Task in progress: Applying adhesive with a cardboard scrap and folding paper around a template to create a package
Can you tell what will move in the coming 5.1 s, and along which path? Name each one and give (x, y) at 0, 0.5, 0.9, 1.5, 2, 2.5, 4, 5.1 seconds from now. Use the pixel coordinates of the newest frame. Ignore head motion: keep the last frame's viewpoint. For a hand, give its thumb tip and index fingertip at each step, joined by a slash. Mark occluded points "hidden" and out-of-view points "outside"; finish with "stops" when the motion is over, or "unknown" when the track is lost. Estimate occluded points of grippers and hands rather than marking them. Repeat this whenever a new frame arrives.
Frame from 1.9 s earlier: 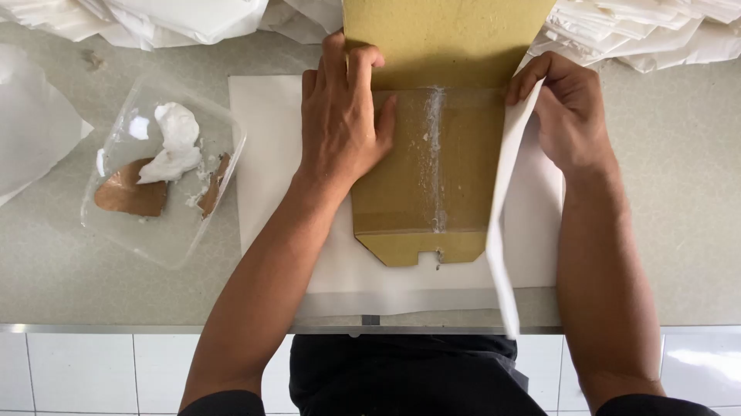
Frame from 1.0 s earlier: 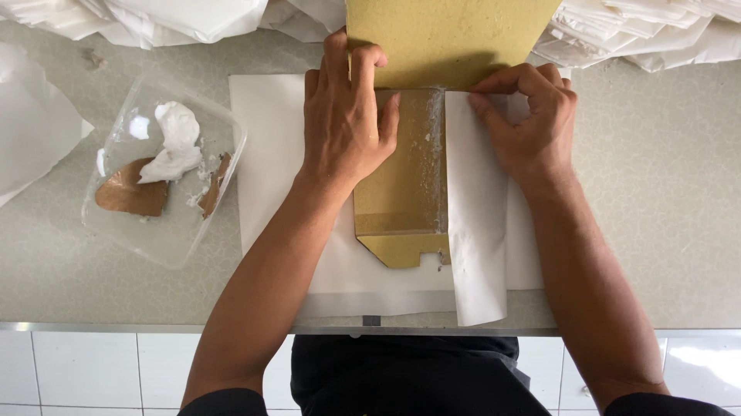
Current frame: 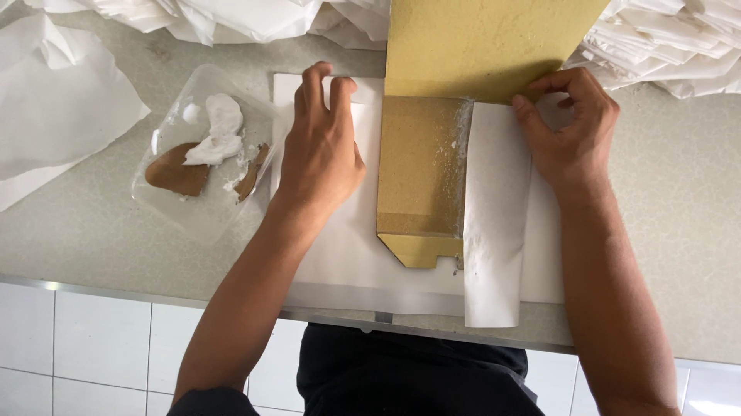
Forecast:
yellow cardboard template: (446, 98) (451, 94) (450, 96) (447, 95) (478, 62) (477, 65) stops
white wrapping paper sheet: (486, 214) (359, 212) (355, 214) (352, 216) (440, 224) (446, 219) (450, 212) (436, 215)
left hand: (334, 141)/(349, 95) (338, 123)/(338, 100) (322, 100)/(318, 75) (332, 88)/(308, 62) (473, 90)/(459, 86) (465, 99)/(443, 103) (455, 84)/(429, 90) (445, 80)/(421, 85)
right hand: (522, 103)/(535, 90) (529, 101)/(537, 93) (551, 97)/(576, 54) (513, 114)/(545, 81) (509, 117)/(536, 83) (507, 109)/(522, 91) (514, 205)/(543, 138) (493, 168)/(497, 141)

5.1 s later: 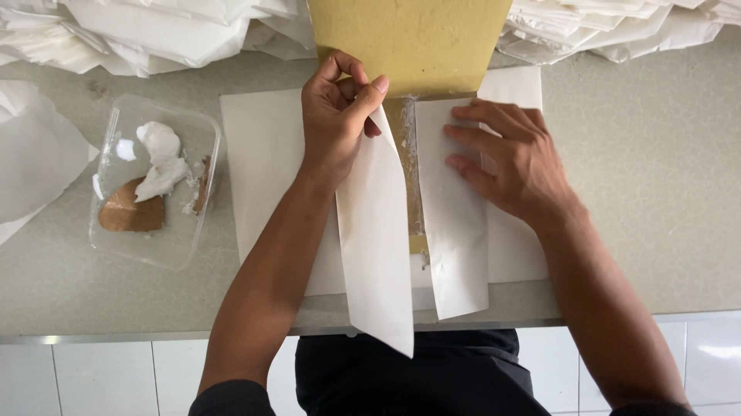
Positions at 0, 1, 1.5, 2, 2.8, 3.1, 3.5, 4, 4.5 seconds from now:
white wrapping paper sheet: (399, 214) (415, 217) (415, 217) (415, 216) (415, 219) (411, 208) stops
left hand: (384, 82)/(361, 90) (413, 104)/(411, 101) (419, 138)/(407, 136) (402, 153)/(420, 134) (415, 150)/(430, 130) (423, 249)/(432, 234) (438, 339)/(443, 326) (423, 275)/(438, 253) (441, 235)/(436, 192)

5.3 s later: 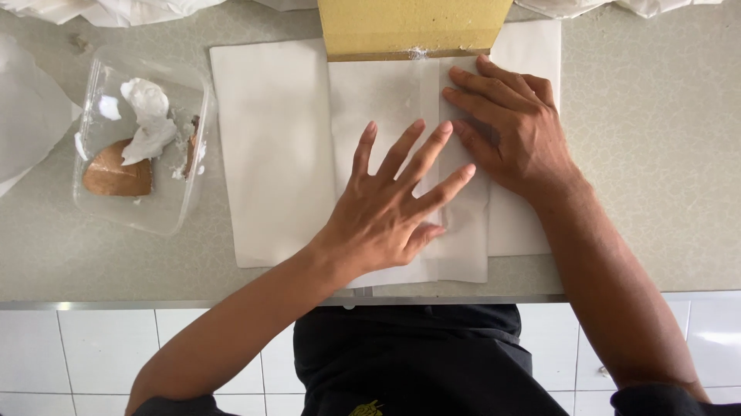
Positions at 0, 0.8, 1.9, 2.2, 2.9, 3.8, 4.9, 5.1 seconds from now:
yellow cardboard template: (412, 30) (412, 30) (412, 30) (412, 30) (412, 30) (412, 30) (385, 23) (397, 107)
left hand: (441, 229)/(472, 168) (452, 289)/(486, 212) (349, 130)/(343, 107) (358, 209)/(347, 200) (380, 214)/(357, 207) (396, 104)/(383, 76) (243, 40)/(308, 48) (283, 41)/(302, 72)
right hand: (455, 121)/(448, 93) (456, 121)/(446, 92) (454, 129)/(444, 93) (454, 127)/(445, 93) (449, 126)/(439, 93) (456, 110)/(454, 74) outside/(519, 2) (526, 19)/(510, 44)

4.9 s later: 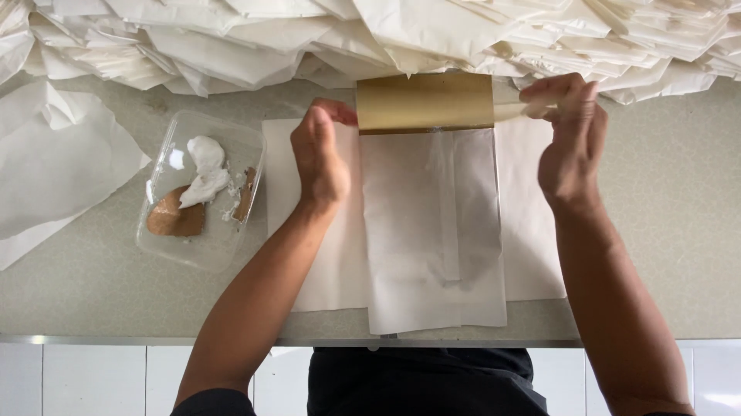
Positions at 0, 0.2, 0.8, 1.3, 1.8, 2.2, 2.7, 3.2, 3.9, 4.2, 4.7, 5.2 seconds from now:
yellow cardboard template: (425, 106) (429, 168) (448, 204) (431, 175) (458, 250) (450, 253) (453, 260) (449, 277) (438, 276) stops
white wrapping paper sheet: (432, 229) (432, 229) (471, 342) (533, 258) (528, 126) (472, 130) (463, 141) (442, 157) (432, 152) (429, 155) (427, 155) (421, 156)
left hand: (314, 115)/(356, 119) (342, 115)/(351, 138) (346, 111)/(354, 117) (305, 129)/(358, 146) (373, 164)/(394, 181) (394, 167)/(384, 176) (390, 138)/(389, 142) (318, 91)/(337, 87) (482, 213)/(490, 203) (476, 217)/(492, 200) (479, 202)/(492, 180) (483, 164)/(496, 132)
right hand: (596, 90)/(525, 93) (530, 105)/(517, 121) (508, 166)/(533, 114) (491, 110)/(495, 112) (337, 274)/(369, 252) (360, 289)/(383, 274) (356, 282)/(380, 277) (355, 307)/(373, 295) (630, 124)/(548, 142) (633, 113)/(551, 135) (623, 97)/(548, 129) (616, 93)/(543, 129)

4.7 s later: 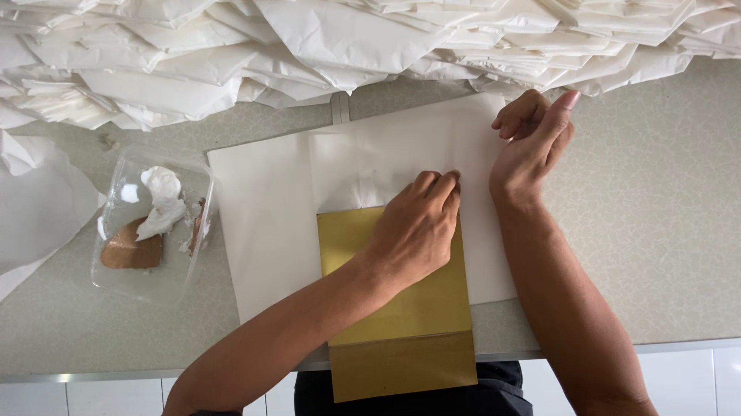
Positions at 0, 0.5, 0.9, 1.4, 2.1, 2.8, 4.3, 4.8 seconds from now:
left hand: (438, 217)/(451, 192) (440, 176)/(452, 141) (373, 149)/(360, 126) (367, 139)/(359, 145) (358, 134)/(358, 141) (327, 139)/(351, 122) (456, 291)/(432, 281) (447, 295)/(441, 277)
right hand: (572, 100)/(504, 135) (564, 95)/(498, 135) (563, 92)/(501, 135) (555, 87)/(502, 139) (550, 88)/(496, 135) (515, 98)/(479, 137) (351, 124)/(350, 116) (324, 125)/(362, 139)

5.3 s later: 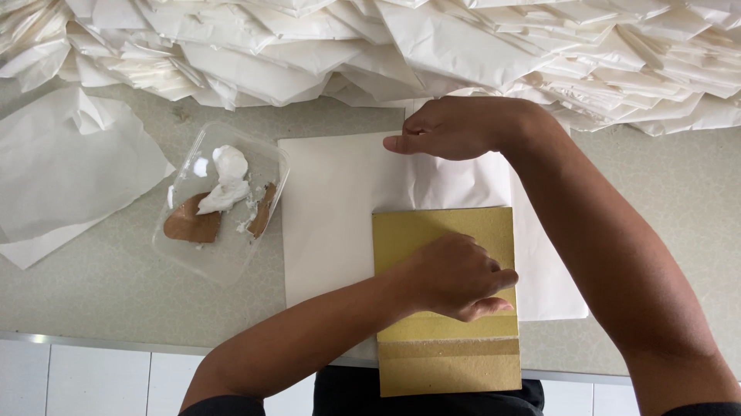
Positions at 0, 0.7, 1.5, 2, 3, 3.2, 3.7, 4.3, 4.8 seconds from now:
white wrapping paper sheet: (442, 176) (443, 192) (442, 194) (433, 182) (428, 187) (425, 184) (422, 184) (427, 185) (452, 171)
left hand: (505, 305)/(498, 286) (506, 303)/(497, 284) (503, 304)/(493, 284) (503, 302)/(497, 282) (501, 303)/(499, 282) (499, 299)/(493, 278) (433, 255)/(422, 241) (402, 208)/(391, 205) (402, 199)/(387, 199)
right hand: (385, 138)/(427, 158) (375, 177)/(421, 184) (381, 189)/(445, 197) (413, 191)/(431, 181) (444, 216)/(425, 176) (439, 218)/(427, 184) (435, 199)/(424, 175) (430, 193)/(428, 169) (483, 200)/(498, 190)

